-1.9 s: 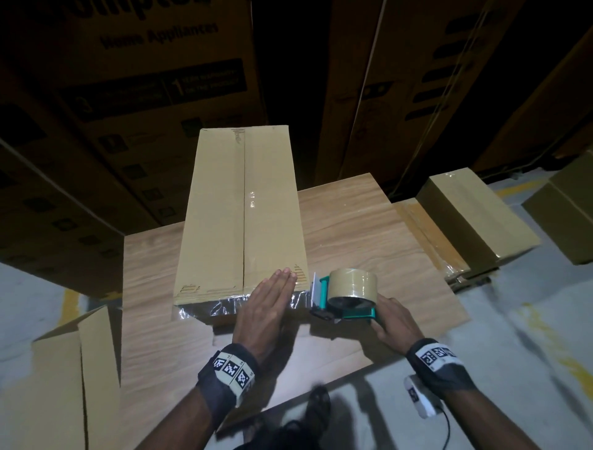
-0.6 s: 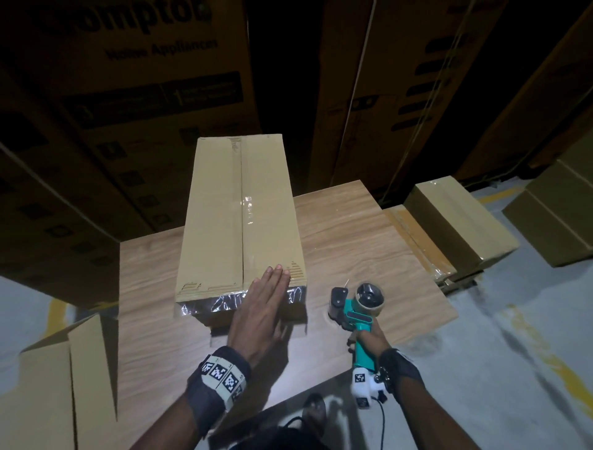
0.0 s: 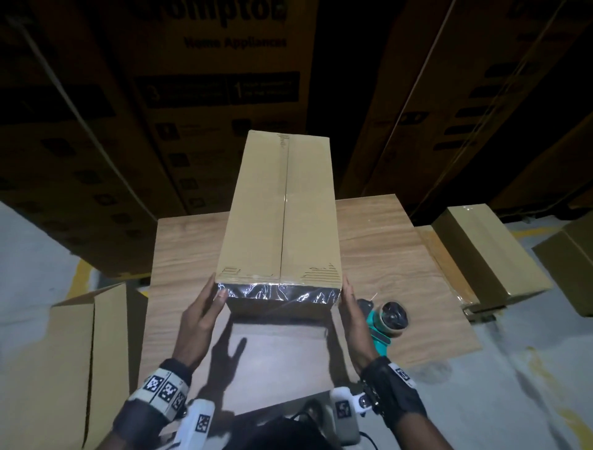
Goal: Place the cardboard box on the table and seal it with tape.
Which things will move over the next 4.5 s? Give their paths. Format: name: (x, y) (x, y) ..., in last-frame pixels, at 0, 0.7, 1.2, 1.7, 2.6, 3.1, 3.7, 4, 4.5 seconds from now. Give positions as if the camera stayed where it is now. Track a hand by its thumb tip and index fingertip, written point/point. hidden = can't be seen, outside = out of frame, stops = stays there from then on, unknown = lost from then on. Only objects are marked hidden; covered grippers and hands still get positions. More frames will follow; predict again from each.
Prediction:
left hand: (225, 296)/(218, 272) (216, 292)/(222, 264) (224, 296)/(217, 279) (227, 285)/(226, 274) (277, 285)/(275, 282) (281, 288)/(281, 276) (238, 291)/(224, 281) (237, 293)/(221, 281) (244, 248)/(231, 230)
right hand: (351, 289)/(346, 274) (356, 299)/(336, 265) (334, 298)/(332, 276) (329, 289)/(327, 272) (279, 284)/(281, 279) (284, 290)/(286, 280) (320, 294)/(322, 279) (326, 295)/(323, 277) (315, 256)/(333, 238)

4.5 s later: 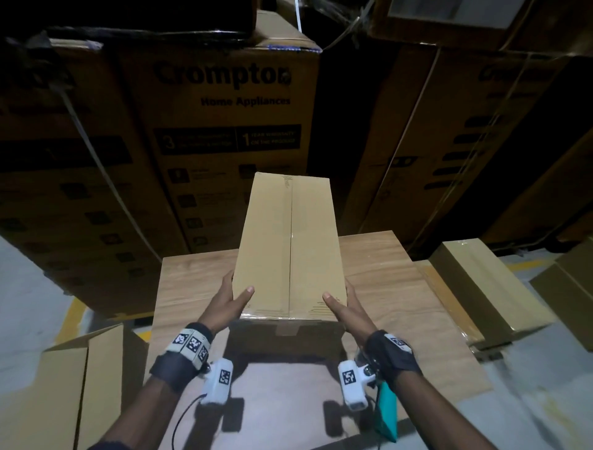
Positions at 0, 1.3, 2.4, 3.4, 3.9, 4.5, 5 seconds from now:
long cardboard box: (289, 260) (250, 301) (259, 265) (314, 256) (308, 254) stops
teal tape dispenser: (385, 394) (385, 394) (385, 394) (386, 370) (407, 297) (335, 303) (321, 313)
left hand: (253, 287)/(240, 269) (280, 386)/(265, 330) (175, 318)/(150, 301) (351, 342)/(343, 333) (298, 279)/(307, 287) (289, 302)/(300, 312) (275, 327)/(277, 325)
right hand: (323, 294)/(338, 276) (312, 270)/(302, 252) (339, 298)/(305, 263) (376, 397)/(395, 388) (398, 349)/(411, 312) (353, 357)/(356, 332) (342, 362)/(344, 343)

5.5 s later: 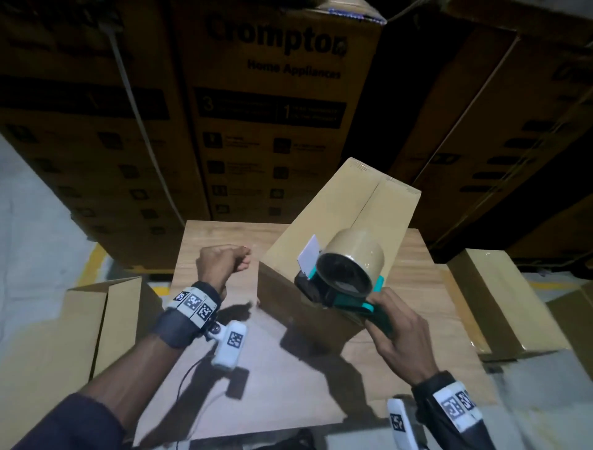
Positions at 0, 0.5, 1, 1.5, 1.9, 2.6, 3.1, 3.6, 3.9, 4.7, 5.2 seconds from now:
teal tape dispenser: (343, 278) (331, 281) (323, 278) (322, 277) (324, 277) (328, 282) (329, 280) (375, 312) (378, 313) (366, 298) (384, 305)
left hand: (247, 251)/(247, 253) (253, 251)/(248, 257) (251, 252)/(246, 259) (249, 250)/(246, 258) (258, 266)/(256, 272) (263, 288)/(256, 255) (269, 294)/(287, 272) (263, 281)/(287, 266) (265, 291)/(289, 267) (305, 323)/(320, 299) (304, 314)/(329, 293)
right hand: (365, 324)/(364, 300) (356, 329)/(352, 304) (350, 326)/(345, 301) (349, 324)/(344, 299) (350, 326)/(344, 300) (350, 327)/(344, 299) (350, 325)/(342, 297) (398, 355)/(390, 325) (406, 359)/(393, 322) (395, 325)/(381, 308) (424, 344)/(406, 320)

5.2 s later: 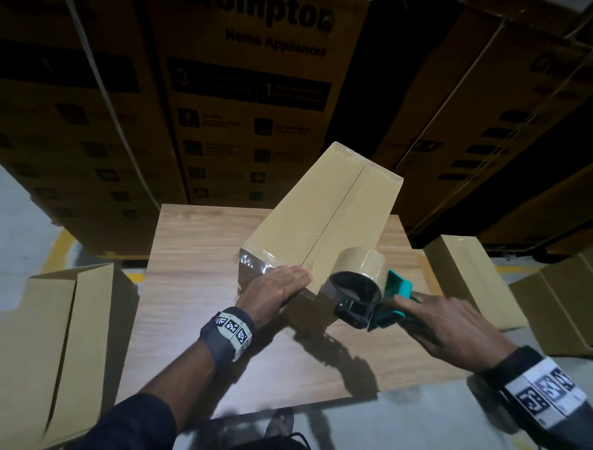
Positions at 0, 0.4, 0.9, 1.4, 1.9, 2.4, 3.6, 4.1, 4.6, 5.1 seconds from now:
long cardboard box: (321, 230) (321, 232) (322, 232) (323, 235) (323, 233) (326, 231) (347, 236) (347, 237) (344, 247) (343, 247)
teal tape dispenser: (364, 290) (388, 306) (419, 317) (460, 315) (429, 334) (412, 332) (437, 379) (485, 425) stops
left hand: (285, 299)/(310, 278) (288, 296)/(311, 276) (321, 326)/(336, 295) (311, 318)/(339, 293) (301, 314)/(339, 295) (307, 314)/(339, 296) (265, 254)/(265, 241) (278, 264)/(276, 257) (267, 301)/(288, 280) (271, 302)/(282, 283)
right hand: (401, 326)/(384, 304) (409, 341)/(395, 322) (409, 340)/(393, 318) (472, 369)/(447, 337) (422, 378)/(410, 355) (385, 381)/(376, 360) (401, 329)/(399, 317) (393, 315)/(384, 304) (382, 342)/(383, 300) (368, 332)/(376, 301)

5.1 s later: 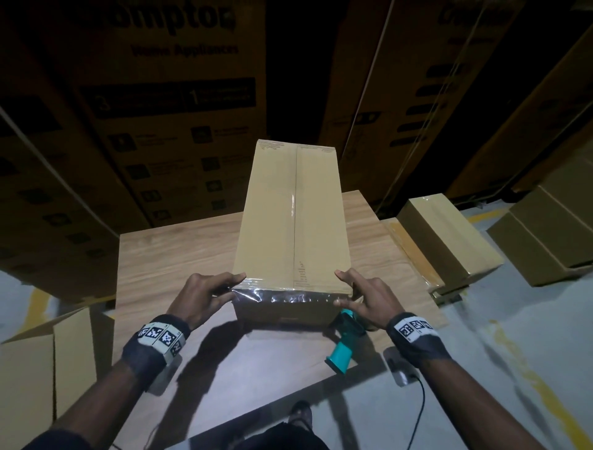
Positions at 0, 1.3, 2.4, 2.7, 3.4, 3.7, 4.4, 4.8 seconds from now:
long cardboard box: (294, 230) (294, 225) (293, 229) (283, 243) (282, 243) (278, 243) (251, 259) (233, 283)
left hand: (235, 299)/(242, 278) (288, 290)/(284, 282) (243, 295)/(230, 286) (240, 328)/(223, 314) (240, 248)/(237, 253) (242, 248)/(239, 250) (203, 276)/(199, 269) (187, 300)/(186, 307)
right hand: (336, 304)/(338, 273) (291, 292)/(304, 285) (338, 301)/(340, 289) (334, 333)/(336, 311) (318, 267)/(327, 262) (308, 244)/(320, 250) (285, 273)/(297, 272) (268, 301)/(284, 300)

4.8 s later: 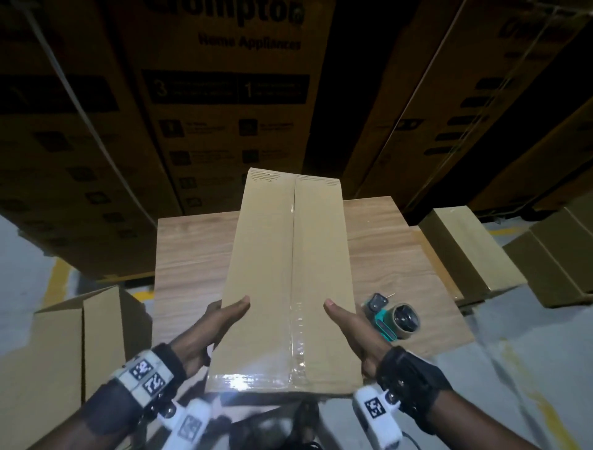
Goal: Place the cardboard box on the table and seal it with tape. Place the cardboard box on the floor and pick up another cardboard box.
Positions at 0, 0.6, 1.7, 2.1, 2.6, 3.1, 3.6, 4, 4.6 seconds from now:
long cardboard box: (291, 283) (293, 287) outside outside (533, 234) (473, 239) (453, 241) stops
left hand: (254, 296)/(242, 301) (258, 227)/(253, 238) outside outside/(584, 204) (528, 202)/(513, 200) (474, 212)/(457, 218) (452, 223)/(436, 227) (461, 231)/(446, 226) (540, 215)/(539, 213)
right hand: (323, 304)/(332, 302) (324, 241)/(330, 249) outside outside (556, 207)/(540, 214) (483, 216)/(477, 223) (466, 225)/(464, 226) (484, 224)/(481, 232) (533, 207)/(524, 212)

